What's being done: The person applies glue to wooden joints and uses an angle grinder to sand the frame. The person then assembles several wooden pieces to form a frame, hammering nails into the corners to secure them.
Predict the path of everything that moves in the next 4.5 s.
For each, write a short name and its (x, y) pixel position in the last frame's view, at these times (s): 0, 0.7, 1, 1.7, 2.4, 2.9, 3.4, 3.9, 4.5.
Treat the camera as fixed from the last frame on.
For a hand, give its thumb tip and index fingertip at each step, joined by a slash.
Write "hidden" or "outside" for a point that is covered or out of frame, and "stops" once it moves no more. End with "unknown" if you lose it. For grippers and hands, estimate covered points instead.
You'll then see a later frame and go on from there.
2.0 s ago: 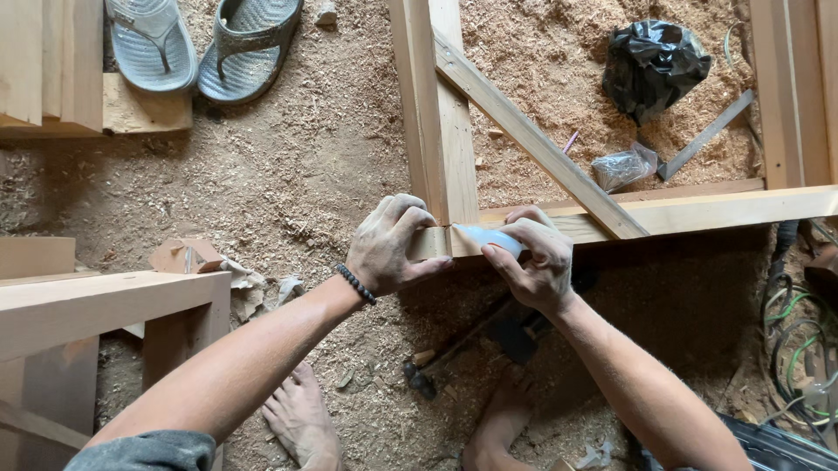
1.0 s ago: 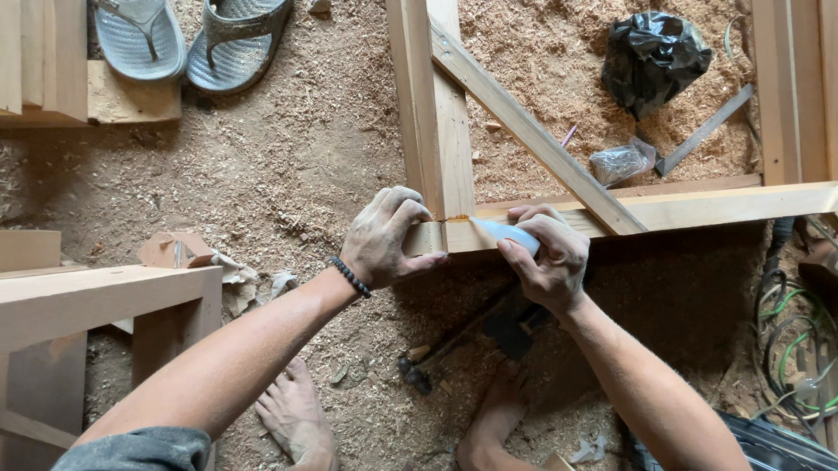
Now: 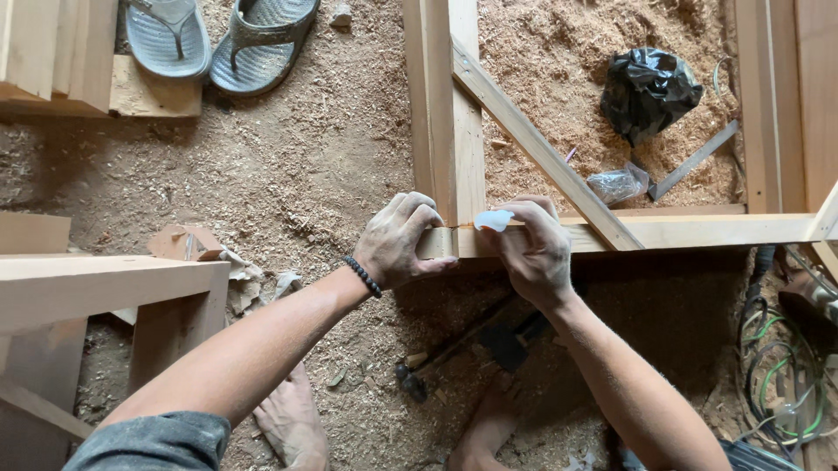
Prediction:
small translucent glue bottle: (494, 220) (554, 204) (551, 221) (560, 218) (657, 349) outside outside hidden hidden
left hand: (456, 265)/(439, 233) (459, 270)/(453, 204) (483, 264)/(500, 230) (456, 212)/(443, 218) (626, 360)/(619, 359) (501, 397)/(506, 395) (536, 470)/(533, 466) (558, 455)/(562, 449) outside
right hand: (485, 234)/(501, 219) (535, 221)/(556, 208) (530, 233)/(549, 225) (539, 226)/(559, 230) (641, 354)/(659, 348) outside outside outside outside

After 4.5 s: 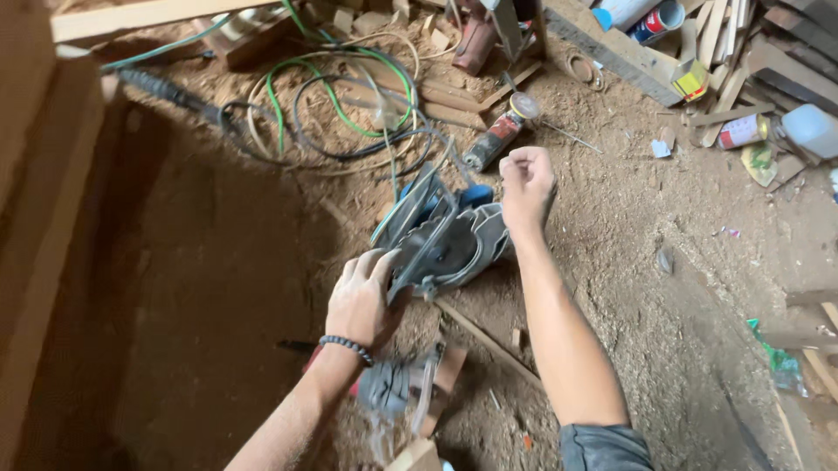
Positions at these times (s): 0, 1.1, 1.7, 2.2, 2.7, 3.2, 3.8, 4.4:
red and black angle grinder: (498, 135) (504, 125) (223, 198) outside hidden outside outside outside
left hand: (410, 302)/(401, 259) (507, 157)/(506, 143) (296, 332)/(227, 251) outside unknown
right hand: (511, 171)/(516, 165) (496, 147)/(491, 156) (307, 286)/(325, 267) outside unknown

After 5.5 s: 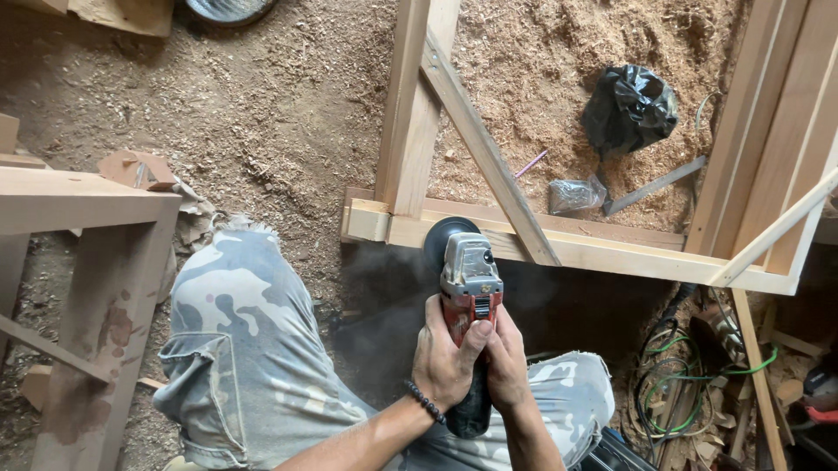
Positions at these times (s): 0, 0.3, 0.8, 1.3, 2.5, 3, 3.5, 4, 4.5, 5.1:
red and black angle grinder: (469, 311) (498, 319) (437, 299) (439, 214) (482, 318) (435, 296) (438, 259) (504, 315) (515, 337) (640, 387)
left hand: (488, 333)/(461, 311) (521, 340)/(486, 321) (452, 318)/(431, 305) (456, 217)/(427, 216) (504, 336)/(474, 318) (451, 315)/(427, 304) (457, 270)/(427, 263) (525, 335)/(492, 318) (543, 362)/(506, 338) (644, 411)/(609, 364)
right hand: (486, 329)/(466, 307) (514, 337)/(494, 316) (450, 315)/(434, 298) (453, 223)/(435, 226) (498, 334)/(480, 313) (448, 314)/(431, 295) (446, 274)/(434, 264) (519, 332)/(496, 314) (530, 355)/(506, 337) (670, 407)/(617, 374)

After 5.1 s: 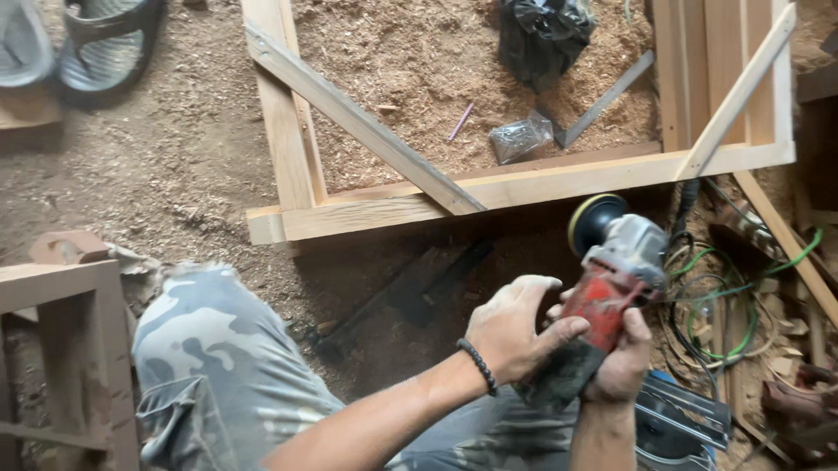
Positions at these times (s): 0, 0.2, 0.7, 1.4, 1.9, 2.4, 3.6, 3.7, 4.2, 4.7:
red and black angle grinder: (600, 307) (658, 292) (672, 290) (669, 284) (776, 324) (679, 298) (636, 286) (650, 278) hidden hidden
braced wooden door frame: (530, 188) (530, 188) (530, 188) (530, 188) (530, 188) (530, 188) (530, 188) (530, 188) (530, 188) outside
left hand: (583, 330)/(556, 294) (521, 308)/(506, 274) (552, 246)/(564, 190) (600, 256)/(612, 194) (592, 262)/(616, 199) (593, 267)/(621, 199) (582, 276)/(620, 207) (584, 276)/(621, 205) (377, 112)/(355, 56) (298, 18)/(261, 22)
right hand: (635, 319)/(574, 302) (680, 317)/(640, 284) (687, 307)/(654, 285) (668, 299)/(648, 284) (756, 362)/(739, 303) (637, 318)/(679, 304) (574, 294)/(624, 289) (588, 274)/(627, 267) (392, 149)/(392, 122) (316, 108)/(330, 134)

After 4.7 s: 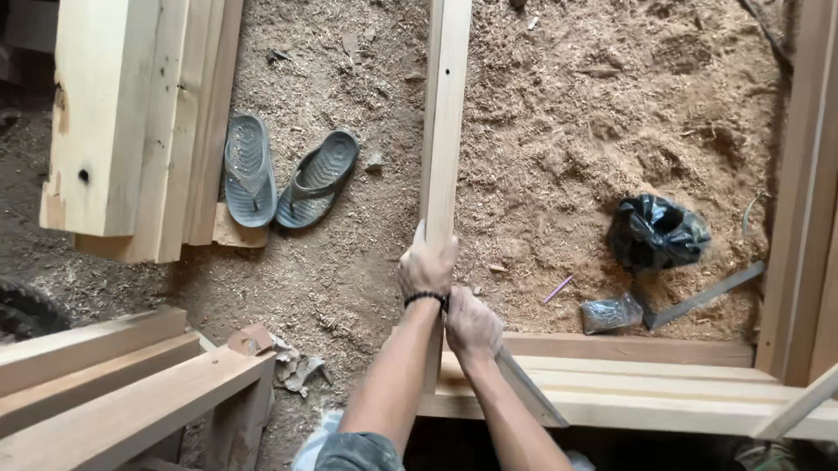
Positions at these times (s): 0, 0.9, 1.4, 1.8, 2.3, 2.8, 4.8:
braced wooden door frame: (445, 144) (475, 103) outside outside outside outside hidden
left hand: (460, 246)/(428, 227) (314, 174)/(312, 172) outside outside outside outside unknown
right hand: (453, 300)/(457, 315) (461, 300)/(459, 315) outside outside outside outside unknown

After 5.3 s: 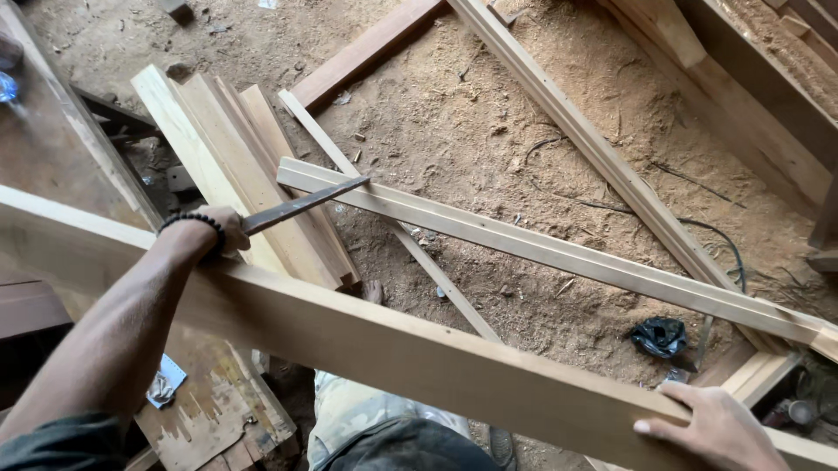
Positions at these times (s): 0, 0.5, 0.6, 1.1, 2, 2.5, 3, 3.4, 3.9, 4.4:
braced wooden door frame: (419, 360) (515, 290) (566, 267) (719, 204) outside outside outside outside outside (823, 57)
left hand: (240, 250)/(235, 249) (366, 170)/(336, 178) (508, 188)/(489, 192) (693, 167)/(646, 162) (746, 92)/(721, 75) (791, 90)/(787, 64) outside/(808, 64) outside outside (721, 137)/(704, 126)
right hand: (636, 429)/(655, 401) (657, 306)/(689, 325) (667, 268)/(702, 286) (712, 141)/(715, 164) outside outside outside outside (821, 197)/outside (672, 252)/(659, 273)

